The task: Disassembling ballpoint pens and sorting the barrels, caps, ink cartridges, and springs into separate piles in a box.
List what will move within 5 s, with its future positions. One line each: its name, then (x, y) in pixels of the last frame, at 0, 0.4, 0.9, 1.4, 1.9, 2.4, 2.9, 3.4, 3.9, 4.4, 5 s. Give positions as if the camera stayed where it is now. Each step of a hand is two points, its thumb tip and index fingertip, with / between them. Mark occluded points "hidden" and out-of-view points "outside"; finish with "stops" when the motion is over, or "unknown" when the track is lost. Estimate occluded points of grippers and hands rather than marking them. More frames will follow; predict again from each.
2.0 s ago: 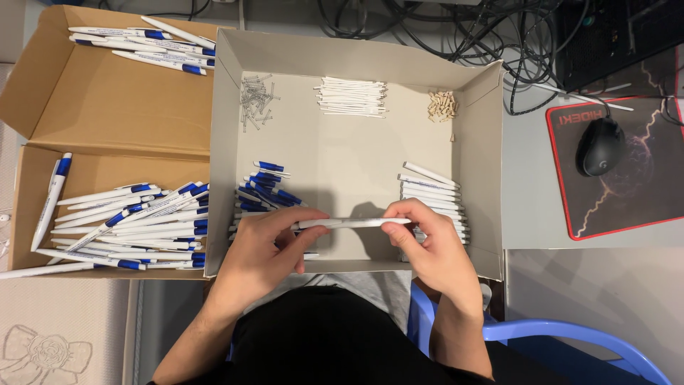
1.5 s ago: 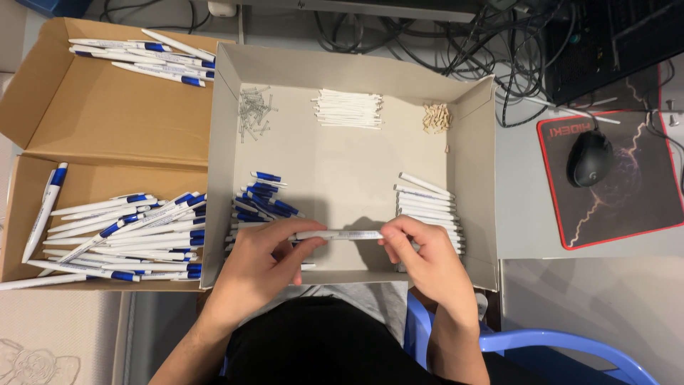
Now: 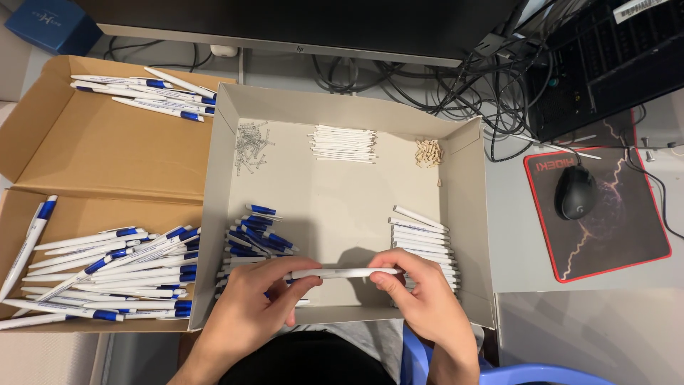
white pen barrel: (361, 273) (361, 268) (369, 260) (383, 245) (370, 268) (357, 274) (370, 270) (420, 259) (419, 255) (421, 286) hidden
blue and white pen cap: (303, 275) (302, 272) (296, 265) (296, 264) (300, 269) (303, 281) (288, 270) (272, 269) (266, 268) (271, 270) (284, 279)
thin white ink cartridge: hidden hidden hidden hidden hidden hidden (327, 271) (343, 263) (336, 260) (340, 265) (352, 283)
small metal spring: hidden hidden hidden hidden hidden hidden hidden (372, 263) (369, 259) (372, 265) (384, 288)
left hand: (316, 283)/(322, 272) (314, 282)/(320, 270) (302, 271)/(306, 265) (289, 269)/(292, 264) (306, 279)/(313, 261) (311, 290)/(317, 276) (299, 278)/(302, 264) (288, 273)/(284, 261) (285, 270)/(277, 264) (289, 272)/(284, 266) (301, 281)/(297, 277)
right hand: (375, 272)/(372, 275) (376, 272)/(370, 265) (384, 262)/(371, 260) (389, 260)/(388, 255) (377, 273)/(376, 268) (370, 276)/(360, 267) (386, 274)/(375, 264) (434, 265)/(430, 253) (443, 264)/(437, 254) (446, 286)/(450, 288) (411, 285)/(405, 280)

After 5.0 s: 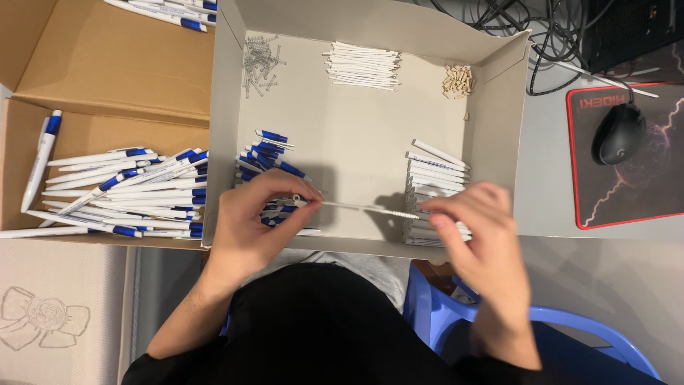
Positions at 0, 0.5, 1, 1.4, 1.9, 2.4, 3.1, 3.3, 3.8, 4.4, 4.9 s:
blue and white pen cap: (298, 200) (305, 202) (295, 183) (314, 49) (330, 57) (352, 115) (390, 218) (388, 215) (381, 208) (372, 199) (359, 210)
thin white ink cartridge: (369, 210) (365, 213) (351, 189) (346, 73) (360, 87) stops
left hand: (315, 204)/(312, 199) (318, 207)/(322, 198) (309, 187)/(316, 179) (322, 54)/(321, 50) (320, 62)/(327, 56) (364, 152)/(379, 143) (384, 215)/(385, 218) (324, 127)/(331, 138) (296, 59)/(280, 43) (324, 203)/(382, 187) (360, 220)/(365, 215)
right hand: (430, 216)/(423, 212) (403, 223)/(393, 233) (432, 208)/(425, 215) (418, 214)/(417, 222) (416, 214)/(415, 222) (415, 208)/(405, 209) (395, 219)/(392, 227) (398, 222)/(389, 221) (397, 222)/(392, 224) (412, 212)/(397, 177) (368, 221)/(359, 211)

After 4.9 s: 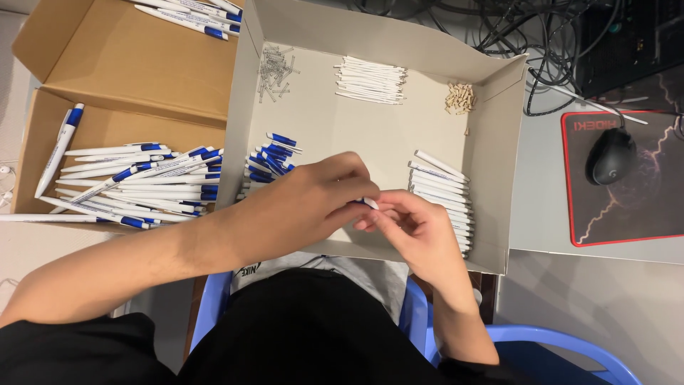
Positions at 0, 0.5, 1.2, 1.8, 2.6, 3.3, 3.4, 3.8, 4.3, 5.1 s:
blue and white pen cap: (364, 202) (376, 207) (326, 167) (275, 158) hidden hidden hidden hidden hidden hidden
small beige plastic pen piece: hidden (380, 210) (372, 205) (365, 208) hidden hidden hidden hidden hidden hidden
white pen barrel: hidden hidden hidden hidden hidden (167, 167) (167, 167) (171, 165) (167, 159) (371, 229)
blue and white pen cap: hidden hidden hidden hidden hidden (207, 150) (207, 150) (209, 150) (209, 148) (315, 231)
left hand: (366, 210)/(370, 206) (371, 207)/(370, 213) (325, 179)/(339, 159) (246, 152)/(256, 169) (263, 182)/(268, 176) (151, 182)/(155, 159) (152, 180)/(156, 155) (161, 167)/(163, 149) (179, 160)/(177, 154) (354, 245)/(361, 231)
right hand: (372, 214)/(364, 204) (371, 217)/(362, 211) (372, 211)/(361, 215) (371, 214)/(360, 227) (417, 199)/(409, 196) (473, 99)/(498, 114) (454, 116)/(483, 126) (415, 215)/(420, 200) (397, 209)/(394, 206) (384, 233)/(374, 218)

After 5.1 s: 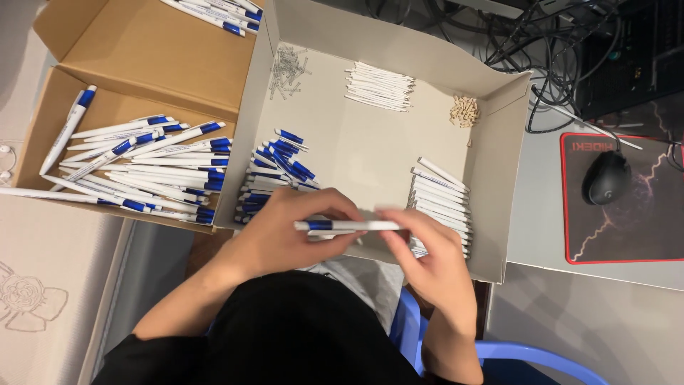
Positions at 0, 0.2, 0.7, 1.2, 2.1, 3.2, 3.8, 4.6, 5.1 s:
white pen barrel: (374, 226) (381, 213) (387, 201) (388, 204) (386, 203) (390, 201) (383, 197) stops
blue and white pen cap: (318, 226) (325, 208) (331, 192) (333, 192) (332, 192) (335, 194) (330, 189) stops
left hand: (358, 238)/(365, 225) (352, 222)/(361, 191) (335, 201)/(349, 187) (335, 205)/(351, 187) (332, 202)/(342, 190) (340, 199)/(350, 193) (335, 195)/(347, 183) (335, 193)/(347, 180) (333, 190)/(345, 177)
right hand: (386, 231)/(378, 215) (391, 219)/(380, 208) (394, 207)/(390, 200) (400, 200)/(393, 214) (409, 191)/(396, 223) (406, 202)/(397, 205) (412, 191)/(400, 223) (419, 189)/(399, 220) (403, 200)/(398, 200)

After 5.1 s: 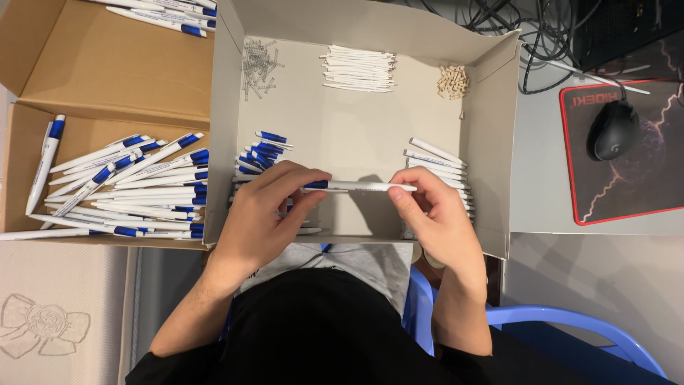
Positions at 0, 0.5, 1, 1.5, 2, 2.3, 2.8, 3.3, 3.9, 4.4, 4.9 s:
left hand: (320, 193)/(330, 179) (320, 198)/(333, 183) (321, 196)/(333, 182) (320, 194)/(332, 180) (320, 196)/(333, 182) (320, 197)/(333, 183) (321, 198)/(333, 184) (321, 200)/(333, 186) (321, 201)/(333, 187) (319, 195)/(329, 188) (308, 201)/(316, 183)
right hand: (396, 191)/(391, 191) (397, 189)/(391, 215) (404, 184)/(389, 193) (393, 195)/(394, 190) (400, 186)/(389, 197) (399, 188)/(389, 180) (396, 192)/(389, 188) (398, 187)/(384, 198) (396, 187)/(387, 185) (400, 186)/(396, 176) (399, 186)/(397, 176)

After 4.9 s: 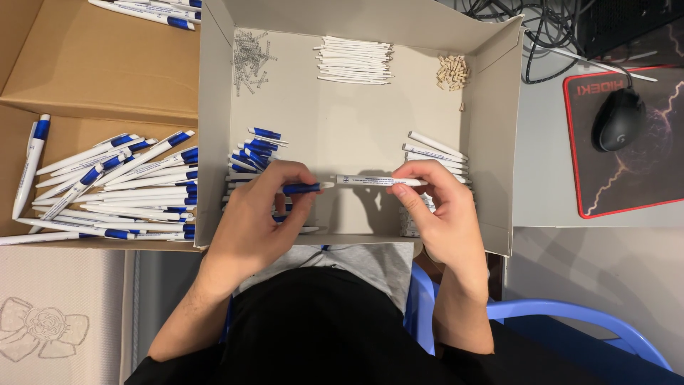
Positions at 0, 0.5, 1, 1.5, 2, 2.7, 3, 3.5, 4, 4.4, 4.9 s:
white pen barrel: (382, 181) (379, 187) (374, 197) (420, 194) (467, 188) (437, 189) (434, 194) (438, 214) hidden hidden hidden
blue and white pen cap: (305, 188) (297, 206) (293, 215) (281, 222) (275, 216) (275, 212) (276, 213) (277, 215) (280, 217) (284, 222) (270, 211)
white ink cartridge with spring: hidden hidden hidden (354, 199) (361, 191) (360, 186) (361, 188) (362, 191) (363, 194) (363, 202) (355, 180)
left hand: (303, 202)/(311, 184) (318, 205)/(326, 187) (321, 202)/(329, 196) (312, 201)/(322, 200) (306, 199)/(312, 195) (308, 195)/(308, 190) (307, 196)/(309, 190) (308, 198)/(310, 190) (310, 201)/(314, 195) (316, 206)/(320, 200) (304, 193)/(304, 189)
right hand: (398, 185)/(396, 174) (395, 190)/(391, 179) (392, 199)/(378, 188) (441, 198)/(428, 186) (483, 193)/(476, 183) (458, 189)/(454, 186) (457, 194)/(455, 191) (459, 225)/(464, 225) (446, 216)/(451, 204) (410, 201)/(423, 230) (428, 151)/(425, 163)

